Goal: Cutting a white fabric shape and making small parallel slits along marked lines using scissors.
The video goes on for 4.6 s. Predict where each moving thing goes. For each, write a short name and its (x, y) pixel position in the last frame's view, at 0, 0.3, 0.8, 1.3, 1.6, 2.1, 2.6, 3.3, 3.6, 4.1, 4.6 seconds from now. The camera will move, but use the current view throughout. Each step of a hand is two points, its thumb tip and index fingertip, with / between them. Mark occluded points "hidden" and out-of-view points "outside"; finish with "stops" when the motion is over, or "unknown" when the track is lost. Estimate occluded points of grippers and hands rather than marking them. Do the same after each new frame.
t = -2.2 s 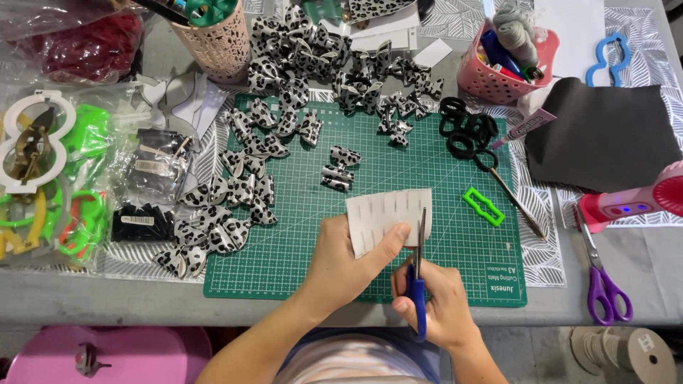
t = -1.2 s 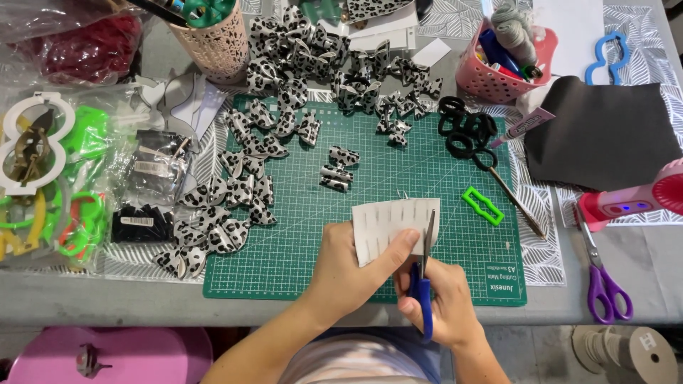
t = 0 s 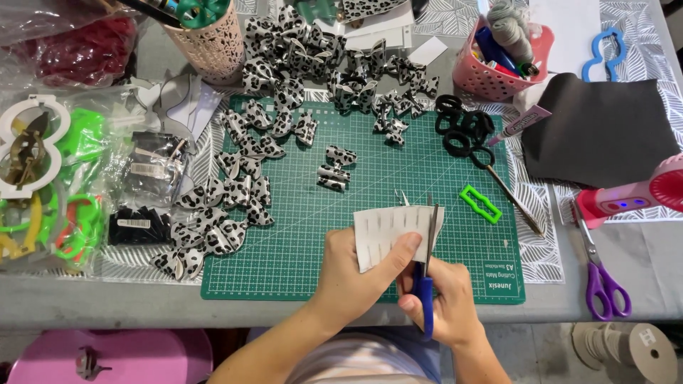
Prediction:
blue-handled scissors: (425, 269) (426, 270) (430, 267) (430, 265) (426, 265) (427, 263) (426, 261) (425, 253) (447, 233) (456, 228) (417, 275)
white fabric piece with marked lines: (397, 234) (397, 234) (400, 240) (401, 235) (403, 234) (405, 237) (403, 234) (393, 229) (393, 228) (395, 221) (392, 203)
left hand: (414, 240)/(394, 269) (413, 240)/(394, 269) (417, 246)/(406, 272) (398, 237)/(407, 221) (417, 219)/(414, 224) (419, 222)/(416, 231) (417, 217)/(413, 226) (410, 209)/(408, 219) (411, 209)/(409, 216) (404, 230)/(398, 232) (404, 213)/(403, 207)
right hand: (403, 300)/(410, 293) (402, 300)/(410, 296) (408, 297)/(412, 289) (406, 295)/(410, 290) (404, 295)/(409, 291) (405, 290)/(411, 288) (403, 284)/(406, 286) (409, 272)/(411, 281) (417, 245)/(419, 247) (422, 239)/(426, 242) (403, 296)/(397, 283)

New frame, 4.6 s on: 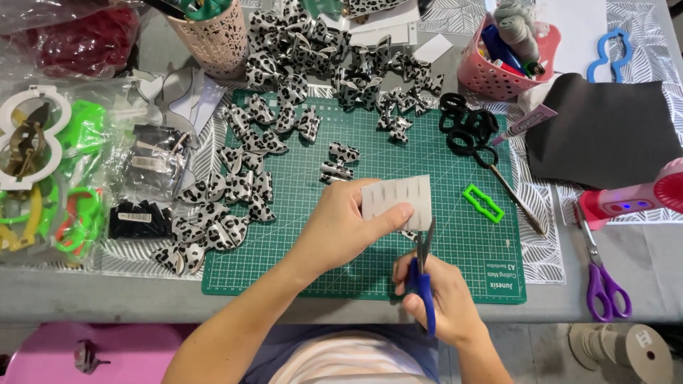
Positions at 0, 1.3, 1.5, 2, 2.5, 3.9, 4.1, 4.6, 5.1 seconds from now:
blue-handled scissors: (420, 274) (425, 267) (426, 269) (428, 265) (430, 265) (432, 258) (430, 254) (461, 230) (467, 234)
white fabric piece with marked lines: (397, 202) (403, 211) (404, 212) (408, 219) (409, 220) (411, 232) (406, 231) (408, 225) (407, 215)
left hand: (409, 212)/(408, 205) (415, 220)/(415, 219) (418, 220)/(410, 226) (426, 219)/(391, 243) (428, 221)/(391, 245) (427, 221)/(419, 230) (425, 219)/(418, 227) (423, 220)/(421, 219) (415, 220)/(407, 226)
right hand: (408, 295)/(400, 282) (402, 293)/(411, 290) (403, 295)/(412, 292) (406, 291)/(410, 282) (406, 289)/(413, 286) (410, 283)/(412, 281) (407, 277)/(413, 281) (427, 238)/(432, 240) (442, 253)/(436, 252)

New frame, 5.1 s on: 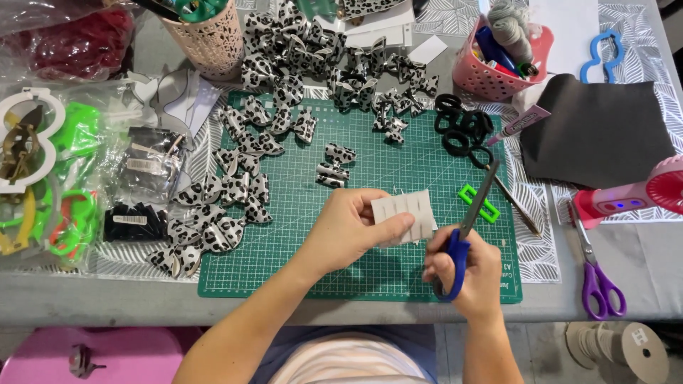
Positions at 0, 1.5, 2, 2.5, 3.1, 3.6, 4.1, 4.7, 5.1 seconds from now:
blue-handled scissors: (462, 235) (423, 271) (424, 272) (427, 267) (428, 268) (430, 267) (430, 266) (431, 263) (428, 258)
white fabric piece with marked lines: (403, 215) (402, 213) (403, 214) (408, 224) (407, 227) (410, 234) stops
left hand: (411, 221)/(404, 227) (412, 217)/(399, 224) (415, 212)/(407, 220) (422, 222)/(410, 231) (419, 218)/(415, 222) (424, 224)/(414, 231) (423, 224)/(419, 228) (426, 223)/(421, 230) (421, 218)/(417, 227)
right hand: (438, 254)/(432, 252) (404, 298)/(410, 293) (403, 298)/(412, 294) (407, 292)/(410, 285) (406, 293)/(412, 291) (410, 294)/(411, 283) (406, 290)/(408, 284) (408, 288)/(410, 284) (406, 281)/(413, 286)

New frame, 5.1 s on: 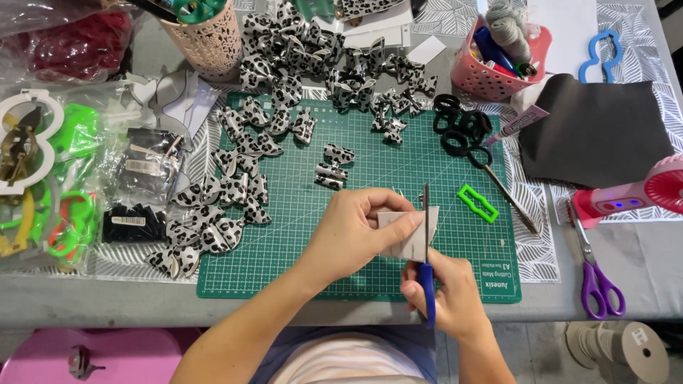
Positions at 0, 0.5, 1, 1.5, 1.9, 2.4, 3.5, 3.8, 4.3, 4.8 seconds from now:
blue-handled scissors: (426, 257) (449, 232) (449, 238) (419, 271) (419, 269) (423, 272) (427, 270) stops
white fabric piece with marked lines: (407, 234) (400, 229) (407, 217) (407, 211) (407, 211) (409, 215) (413, 225) (413, 226) (410, 227) (415, 236)
left hand: (419, 217)/(414, 226) (415, 210)/(415, 214) (408, 221)/(410, 219) (409, 216)/(410, 214) (410, 216)/(408, 217) (412, 219)/(411, 221) (420, 226)/(405, 238) (420, 225)/(407, 237) (418, 218)/(414, 225) (422, 226)/(419, 232)
right hand: (404, 280)/(411, 285) (420, 243)/(421, 244) (431, 262)/(424, 257) (403, 294)/(404, 287) (401, 292)/(404, 286) (403, 297)/(407, 292) (405, 293)/(410, 287) (403, 291)/(412, 290) (402, 293)/(411, 290) (405, 287)/(410, 282)

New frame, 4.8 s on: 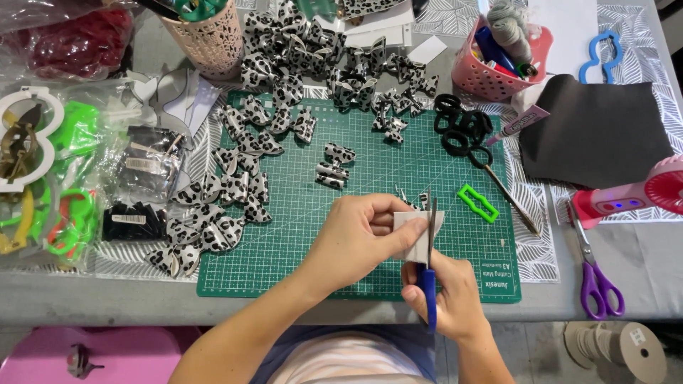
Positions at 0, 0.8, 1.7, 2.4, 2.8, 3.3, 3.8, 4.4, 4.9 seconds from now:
blue-handled scissors: (429, 265) (430, 260) (453, 230) (422, 265) stops
white fabric piece with marked lines: (416, 235) (418, 238) (419, 213) (416, 208) (417, 211) (419, 214) (417, 215) (421, 224) (418, 226)
left hand: (423, 225)/(421, 231) (424, 228)/(420, 232) (417, 222)/(413, 225) (415, 215)/(398, 225) (416, 219)/(401, 228) (418, 221)/(405, 230) (419, 211)/(403, 227) (424, 221)/(414, 233) (421, 212)/(416, 219)
right hand: (406, 286)/(411, 281) (408, 280)/(411, 281) (429, 249)/(430, 248) (405, 288)/(408, 283) (405, 290)/(409, 284) stops

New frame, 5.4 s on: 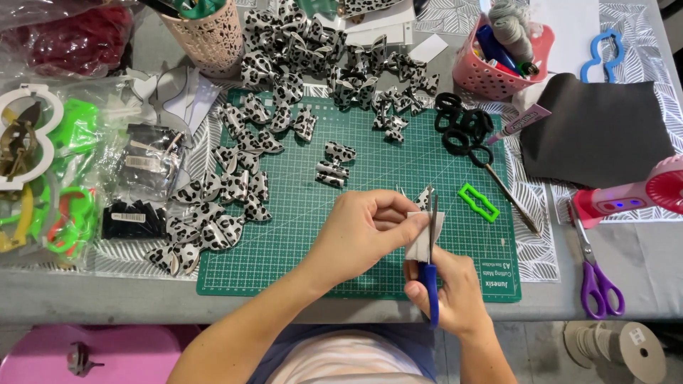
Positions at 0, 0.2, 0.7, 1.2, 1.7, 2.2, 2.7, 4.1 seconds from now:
blue-handled scissors: (430, 260) (429, 259) (429, 258) (445, 244) (460, 223) (418, 267) (420, 264) (424, 263)
white fabric piece with marked lines: (423, 236) (423, 234) (421, 235) (413, 227) (425, 214) (419, 203) (422, 207) (421, 226)
left hand: (425, 220)/(423, 226) (425, 220)/(422, 226) (424, 222)/(422, 225) (421, 213)/(418, 220) (415, 225)/(417, 219) (415, 212)/(412, 217) (418, 216)/(414, 221) (421, 220)/(414, 226)
right hand: (409, 282)/(412, 279) (408, 281)/(412, 277) (409, 280)/(414, 280) (420, 257)/(421, 260) (426, 235)/(430, 239) (403, 289)/(404, 282) stops

